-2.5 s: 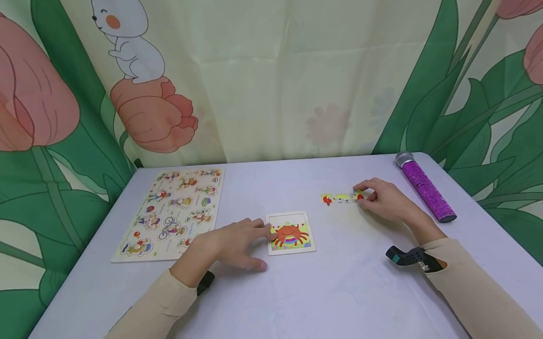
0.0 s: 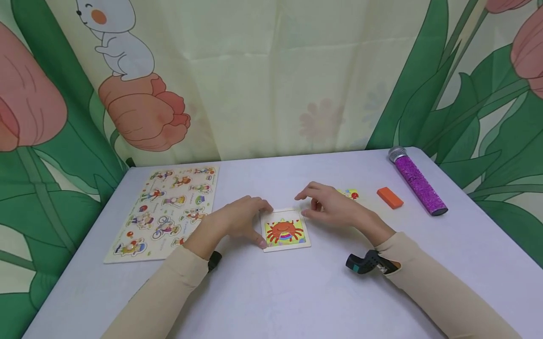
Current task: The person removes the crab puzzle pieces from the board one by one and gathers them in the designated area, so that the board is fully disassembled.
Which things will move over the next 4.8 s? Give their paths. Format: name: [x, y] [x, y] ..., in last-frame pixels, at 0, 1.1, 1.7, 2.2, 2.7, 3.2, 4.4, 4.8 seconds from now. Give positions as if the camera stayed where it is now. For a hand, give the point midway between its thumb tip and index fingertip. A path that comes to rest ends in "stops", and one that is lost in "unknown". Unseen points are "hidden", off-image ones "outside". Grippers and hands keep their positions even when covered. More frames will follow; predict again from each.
left hand: [271, 229] [272, 228] [272, 229] [271, 228] [271, 228] [271, 228] [268, 260] [269, 263]
right hand: [302, 208] [277, 233] [274, 235] [274, 232] [273, 232] [272, 229] [271, 229] [274, 224]

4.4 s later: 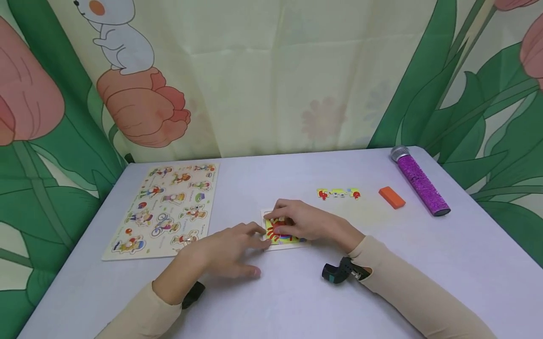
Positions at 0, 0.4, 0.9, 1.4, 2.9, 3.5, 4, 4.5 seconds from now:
yellow puzzle piece with crab's left side: [271, 224] [273, 224] [274, 222] [281, 214] [318, 198] [324, 201] [325, 206] [327, 208]
right hand: [271, 228] [274, 223] [275, 224] [282, 217] [321, 201] [328, 203] [329, 208] [331, 208]

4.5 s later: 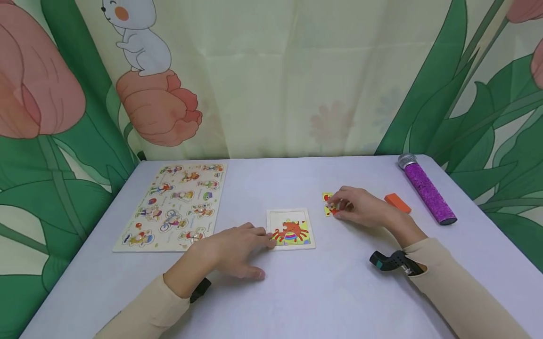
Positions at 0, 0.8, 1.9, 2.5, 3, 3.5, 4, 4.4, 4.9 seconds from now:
orange crab body puzzle piece: [291, 227] [291, 227] [289, 227] [289, 224] [290, 223] [293, 214] [305, 208] [313, 201] [329, 201]
right hand: [335, 212] [313, 215] [290, 230] [291, 229] [290, 227] [295, 217] [307, 211] [315, 204] [331, 204]

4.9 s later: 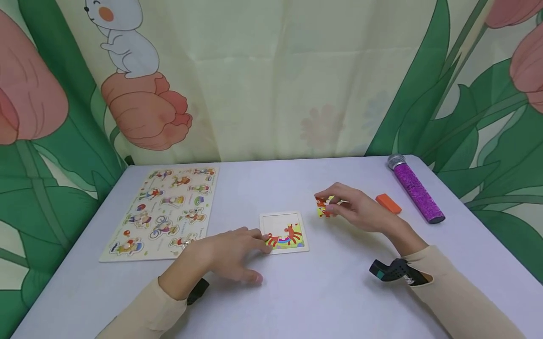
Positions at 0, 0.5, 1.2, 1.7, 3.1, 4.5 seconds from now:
orange crab body puzzle piece: [322, 202] [330, 206] [338, 209] [339, 211] hidden hidden
right hand: [325, 206] [333, 207] [342, 210] [344, 212] [329, 212] [298, 226]

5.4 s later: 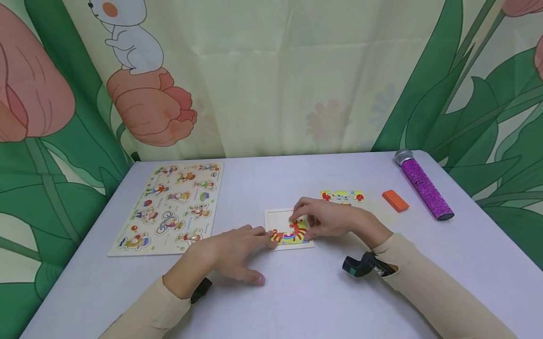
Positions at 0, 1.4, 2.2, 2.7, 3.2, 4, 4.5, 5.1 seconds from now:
yellow puzzle piece with crab's right side: [300, 225] [305, 228] [307, 219] [318, 208] [333, 202] [356, 198] [360, 201] [362, 207]
left hand: [274, 265] [274, 267] [274, 266] [274, 266] [274, 267] [273, 266] [274, 266] [276, 254]
right hand: [300, 233] [304, 237] [310, 221] [320, 210] [334, 207] [356, 202] [363, 203] [366, 209]

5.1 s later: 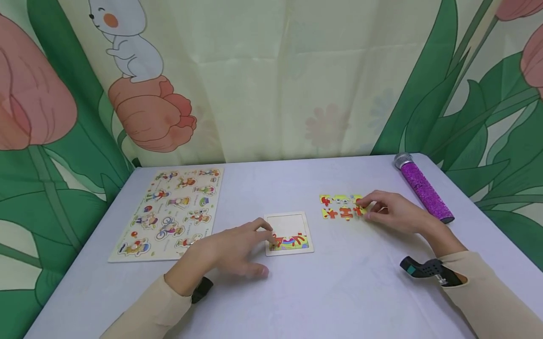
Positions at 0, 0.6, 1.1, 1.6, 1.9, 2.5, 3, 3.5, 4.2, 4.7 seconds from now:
left hand: [275, 258] [273, 237] stops
right hand: [365, 212] [367, 215] [364, 213] [368, 214] [367, 212] [337, 218] [319, 220] [302, 227] [299, 243] [300, 249]

